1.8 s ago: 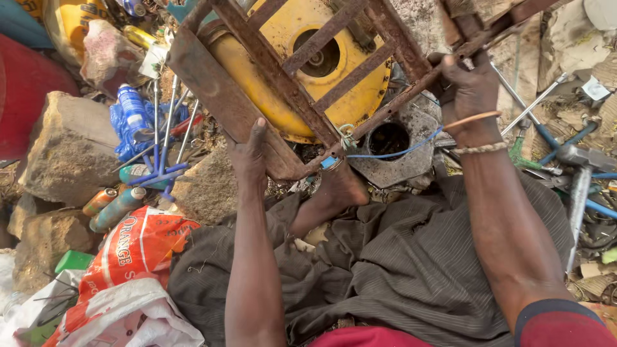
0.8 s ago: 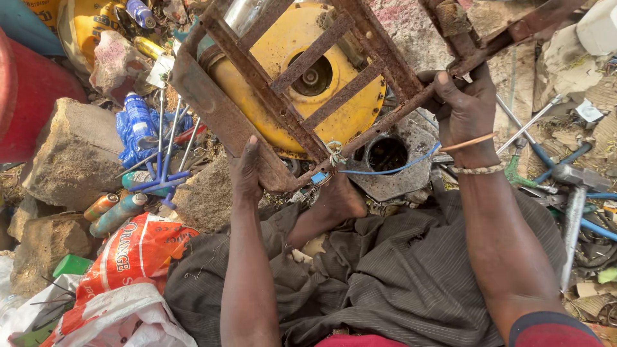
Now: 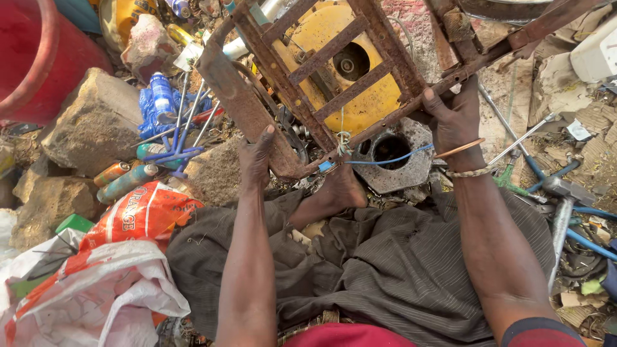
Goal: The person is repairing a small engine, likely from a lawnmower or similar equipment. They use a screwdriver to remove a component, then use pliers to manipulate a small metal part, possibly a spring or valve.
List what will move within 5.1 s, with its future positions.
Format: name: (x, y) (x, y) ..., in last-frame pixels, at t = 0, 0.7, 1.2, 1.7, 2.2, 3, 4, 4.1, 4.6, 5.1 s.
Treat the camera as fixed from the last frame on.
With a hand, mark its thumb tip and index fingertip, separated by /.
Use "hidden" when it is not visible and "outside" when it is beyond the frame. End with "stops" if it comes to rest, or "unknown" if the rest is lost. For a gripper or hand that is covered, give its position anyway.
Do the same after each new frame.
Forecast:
rusty metal frame: (323, 67) (360, 107) (410, 108) (410, 87) (403, 77) (383, 86) stops
small engine with yellow blower housing: (337, 72) (337, 72) (337, 72) (337, 72) (337, 72) (335, 107) (329, 96) (325, 98) (326, 100) (323, 95)
blue-handled metal snips: (586, 227) (586, 227) (586, 227) (586, 227) (586, 227) (603, 235) (393, 218) (380, 205) (375, 138) (397, 177)
left hand: (271, 131)/(268, 126) (244, 141)/(206, 128) (348, 31)/(309, 25) unknown
right hand: (426, 89)/(453, 59) (470, 104)/(481, 79) (482, 94)/(473, 89) (486, 83)/(474, 78) (506, 110)/(509, 102) (600, 245)/(609, 252) (372, 256)/(380, 205) (362, 230)/(379, 199) (376, 160)/(405, 119) (399, 210)/(439, 173)

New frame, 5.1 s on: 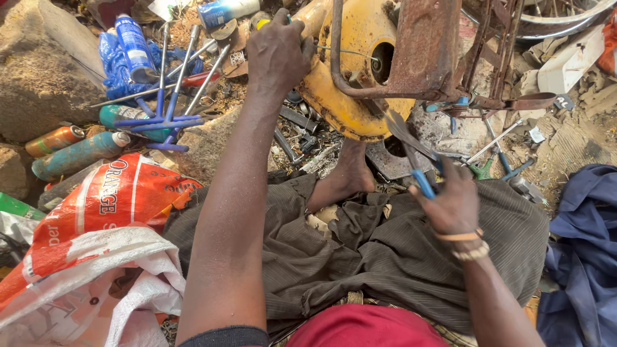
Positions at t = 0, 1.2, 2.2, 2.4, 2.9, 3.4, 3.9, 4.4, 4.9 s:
rusty metal frame: (453, 58) (458, 59) (518, 84) (531, 81) (523, 83) (569, 101) outside outside outside
small engine with yellow blower housing: (362, 72) (378, 60) stops
blue-handled metal snips: (416, 159) (546, 264) (546, 264) (546, 264) (546, 264) hidden hidden hidden hidden
left hand: (307, 36)/(294, 38) (443, 68)/(385, 29) (504, 149)/(468, 83) (521, 115)/(473, 42) (496, 183)/(447, 107) (550, 200)/(513, 77) outside unknown
right hand: (411, 191)/(446, 158) (478, 116)/(449, 118) (472, 125)/(462, 124) (511, 116)/(499, 115) (523, 133)/(501, 134) (595, 197)/(574, 188) outside outside outside

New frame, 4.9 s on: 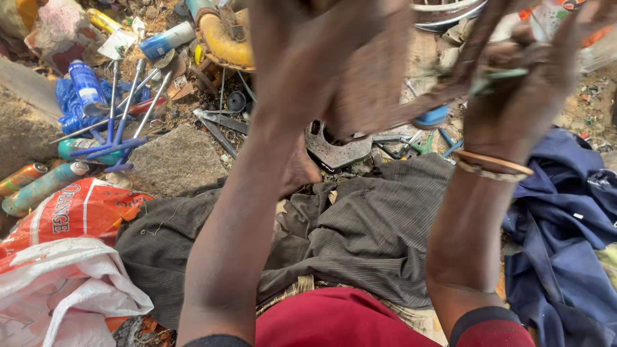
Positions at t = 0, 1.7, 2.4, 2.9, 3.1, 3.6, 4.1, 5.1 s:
rusty metal frame: (405, 67) (172, 75) stops
dark pinstriped cloth: (318, 236) (350, 265) (358, 256) (340, 241) (347, 249) (363, 268) (357, 253) (349, 254)
left hand: (362, 45)/outside (268, 171)/(265, 171) unknown
right hand: (578, 27)/(557, 11) (390, 213)/(411, 208) (547, 197)/(568, 193) (480, 169)/(492, 161) (481, 190)/(491, 179) (472, 187)/(496, 183) (459, 185)/(456, 184) (481, 243)/(487, 226)

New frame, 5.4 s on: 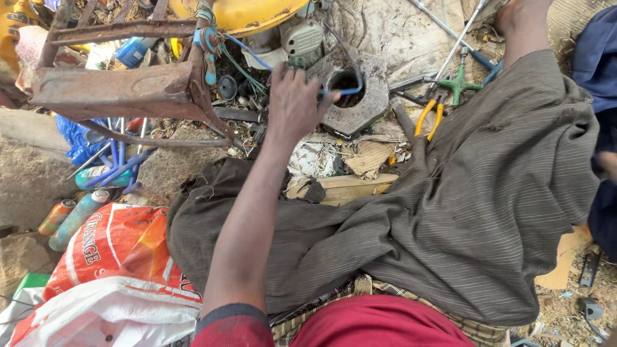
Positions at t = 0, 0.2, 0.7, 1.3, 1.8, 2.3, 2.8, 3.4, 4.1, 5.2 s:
blue cable: (342, 93) (325, 124) (296, 123) (291, 132) (267, 166) (282, 148) (292, 137) (159, 190) (216, 219) (236, 207)
blue-handled metal snips: hidden (556, 146) (434, 153) (403, 150) (399, 128) (366, 100) (378, 66) (418, 129) (378, 165) (332, 166)
left hand: (335, 92)/(308, 91) (329, 133)/(304, 122) (339, 123)/(339, 119) (334, 146)/(332, 150) (310, 166)/(309, 171) (319, 173)/(316, 186) (334, 159)/(333, 172) (270, 187)/(268, 189) (302, 196)/(294, 192) (272, 159)/(257, 155)

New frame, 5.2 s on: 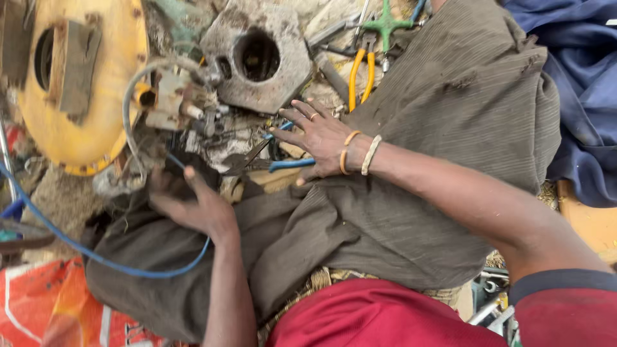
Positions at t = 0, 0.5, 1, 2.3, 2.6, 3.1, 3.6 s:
blue-handled metal snips: (265, 154) (275, 141) stops
yellow-handled screwdriver: hidden (420, 94) hidden (300, 176) (265, 178) (266, 173) (268, 172)
left hand: (190, 168)/(170, 167) (299, 190)/(295, 187) (298, 180)/(296, 176) (203, 158)/(212, 150) (190, 159)/(198, 154) (193, 162)/(198, 158) (196, 160)/(201, 157)
right hand: (304, 175)/(281, 128) (442, 134)/(433, 128) (416, 93)/(425, 69) (351, 189)/(341, 160) (477, 63)/(472, 56) (432, 30)/(443, 6) (451, 113)/(446, 110)

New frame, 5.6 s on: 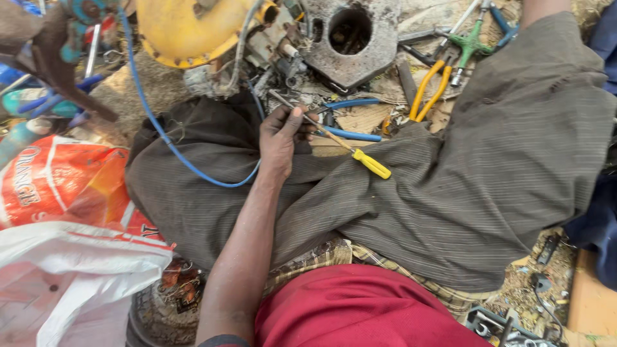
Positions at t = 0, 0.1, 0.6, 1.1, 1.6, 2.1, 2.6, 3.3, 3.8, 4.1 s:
yellow-handled screwdriver: (349, 149) (350, 150) (353, 152) (322, 138) (312, 136) (308, 127) (304, 114) (309, 133) (307, 120) (311, 116)
left hand: (298, 109)/(306, 110) (298, 109)/(307, 110) (301, 109)/(311, 109) (267, 91)/(267, 94) (256, 90)/(264, 94) (254, 98)/(270, 101) (262, 98)/(279, 99) (276, 96)/(287, 107) (265, 95)/(279, 93) (272, 94)/(278, 88)

